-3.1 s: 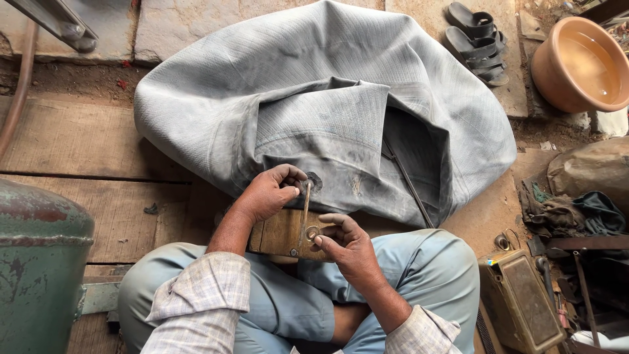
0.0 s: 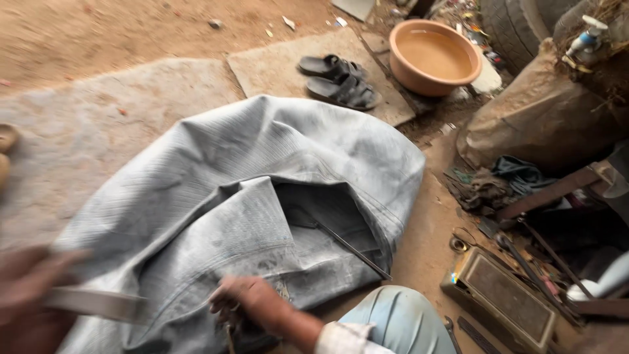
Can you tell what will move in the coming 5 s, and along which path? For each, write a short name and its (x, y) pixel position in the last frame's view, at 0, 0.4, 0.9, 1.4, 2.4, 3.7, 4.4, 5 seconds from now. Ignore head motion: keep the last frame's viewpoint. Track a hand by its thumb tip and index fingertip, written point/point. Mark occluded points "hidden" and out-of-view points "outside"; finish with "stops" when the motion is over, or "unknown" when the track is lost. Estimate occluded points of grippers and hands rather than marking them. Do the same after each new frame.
metal hammer: (93, 302) (254, 261) (209, 158) (182, 142) (208, 169) (202, 175) (136, 189) (136, 186)
large gray inner tube with valve stem: (255, 211) (255, 211) (255, 211) (242, 229) (264, 237) (241, 237) (234, 241) (234, 241)
left hand: (109, 304)/(117, 252) (273, 264)/(275, 255) (88, 192)/(89, 192) (138, 176)/(111, 176) (152, 237)/(153, 234) (196, 225)/(181, 214) (205, 233)/(200, 225) (204, 231)/(199, 224)
right hand: (229, 281)/(215, 302) (270, 288)/(272, 283) (225, 193)/(224, 184) (197, 166)/(199, 164) (220, 177)/(221, 180) (212, 196)/(216, 198) (167, 205)/(190, 200) (173, 199)/(191, 195)

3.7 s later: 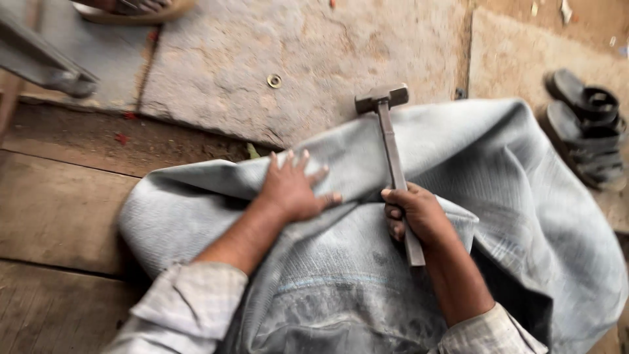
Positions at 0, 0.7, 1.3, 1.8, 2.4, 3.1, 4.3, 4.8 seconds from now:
metal hammer: (391, 155) (307, 108) (309, 105) (320, 76) (327, 102) (337, 102) (300, 125) (317, 89)
left hand: (341, 199)/(327, 166) (340, 210)/(331, 186) (341, 208)/(330, 185) (341, 207)/(331, 184) (332, 200)/(321, 182) (277, 82)/(269, 80) (314, 199)/(290, 182) (314, 197)/(290, 180)
right hand: (385, 189)/(385, 191) (324, 150)/(344, 157) (333, 148)/(350, 154) (334, 140)/(350, 153) (339, 148)/(353, 161) (343, 146)/(353, 164) (326, 162)/(343, 165) (338, 151)/(354, 164)

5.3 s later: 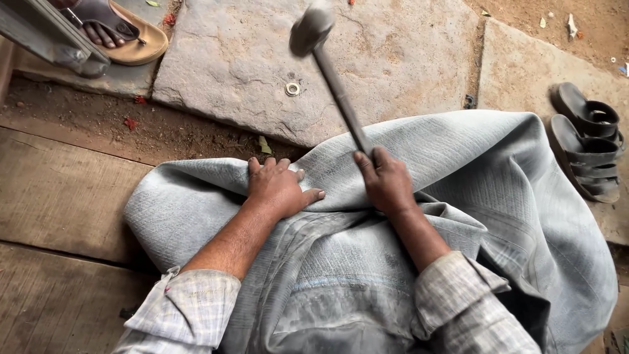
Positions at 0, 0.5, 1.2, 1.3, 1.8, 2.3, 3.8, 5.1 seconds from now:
metal hammer: (340, 96) (332, 122) (335, 116) (342, 103) (333, 114) (368, 102) (345, 136) (360, 132)
small metal washer: (293, 88) (293, 88) (293, 88) (293, 88) (293, 88) (308, 96) hidden hidden
left hand: (325, 197)/(301, 178) (314, 185)/(294, 169) (315, 193)/(295, 175) (316, 192)/(296, 175) (291, 136)/(273, 131) (291, 104)/(285, 96) (344, 192)/(326, 165) (301, 126)/(294, 120)
right hand: (354, 156)/(367, 170) (356, 168)/(375, 180) (358, 166)/(375, 176) (361, 161)/(375, 174) (355, 163)/(371, 177) (374, 150)/(378, 172) (376, 177)/(393, 184) (380, 176)/(393, 195)

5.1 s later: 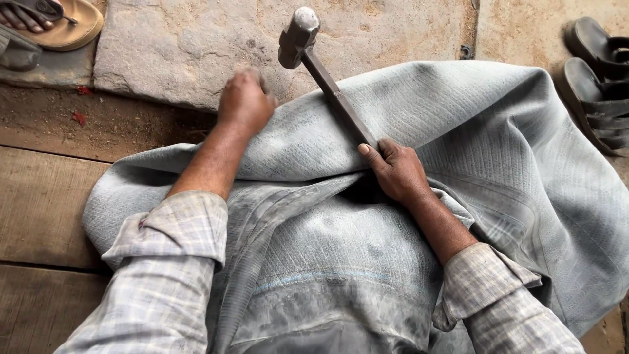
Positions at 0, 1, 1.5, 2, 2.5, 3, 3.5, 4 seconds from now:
metal hammer: (337, 98) (316, 105) (321, 100) (320, 103) (317, 109) (327, 103) (342, 89) (341, 101)
left hand: (271, 96)/(263, 90) (273, 111)/(222, 69) (272, 114)/(221, 70) (274, 116)/(217, 68) (272, 113)/(216, 67) (273, 117)/(217, 66) (275, 99)/(262, 68) (259, 111)/(242, 95)
right hand: (361, 148)/(378, 167) (349, 151)/(370, 160) (350, 147)/(370, 161) (352, 146)/(371, 160) (355, 156)/(376, 166) (358, 156)/(375, 170) (363, 148)/(380, 169) (361, 151)/(380, 154)

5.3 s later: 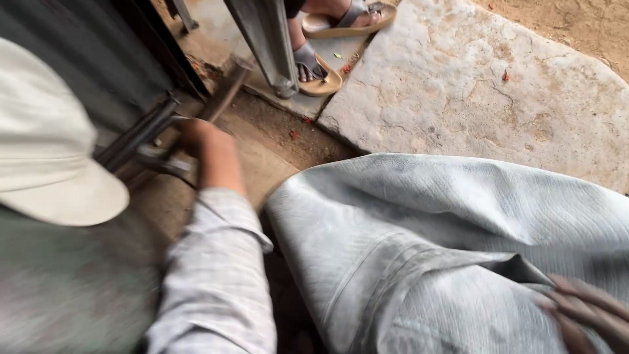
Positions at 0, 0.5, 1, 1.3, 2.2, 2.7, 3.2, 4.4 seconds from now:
metal hammer: (195, 126) (115, 111) hidden hidden hidden hidden hidden hidden
small metal washer: hidden hidden (277, 85) (310, 166) outside outside outside outside
left hand: (209, 122)/(202, 131) (141, 133)/(125, 121) (271, 85)/(270, 71) outside outside outside outside outside

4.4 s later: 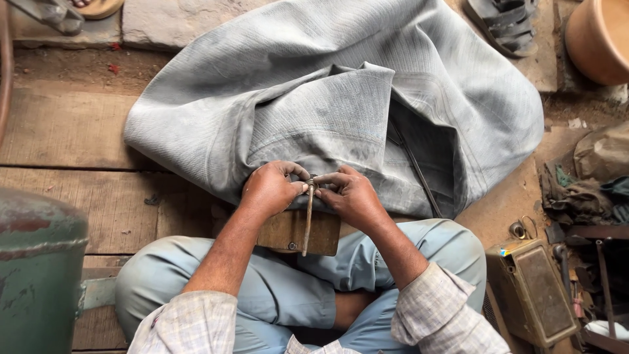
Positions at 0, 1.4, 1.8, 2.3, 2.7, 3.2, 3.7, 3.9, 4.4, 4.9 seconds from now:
large gray inner tube with valve stem: (334, 108) (334, 118) (335, 119) (338, 125) (337, 123) (331, 117) (334, 123) (333, 128) (337, 126) (333, 119)
left hand: (306, 190)/(305, 183) (307, 197)/(291, 178) (307, 196)/(292, 183) (309, 196)/(295, 186) (309, 193)/(295, 183) (305, 192)/(296, 183) (306, 194)/(297, 186) (307, 194)/(297, 187) (301, 194)/(298, 187) (305, 189)/(313, 179)
right hand: (316, 194)/(316, 182) (320, 198)/(334, 190) (322, 198)/(335, 189) (324, 197)/(338, 187) (321, 196)/(331, 182) (318, 193)/(326, 186) (321, 196)/(334, 187) stops

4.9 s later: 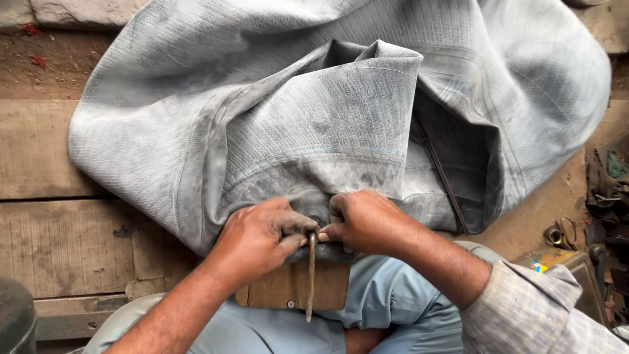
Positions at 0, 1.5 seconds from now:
large gray inner tube with valve stem: (336, 103) (365, 114)

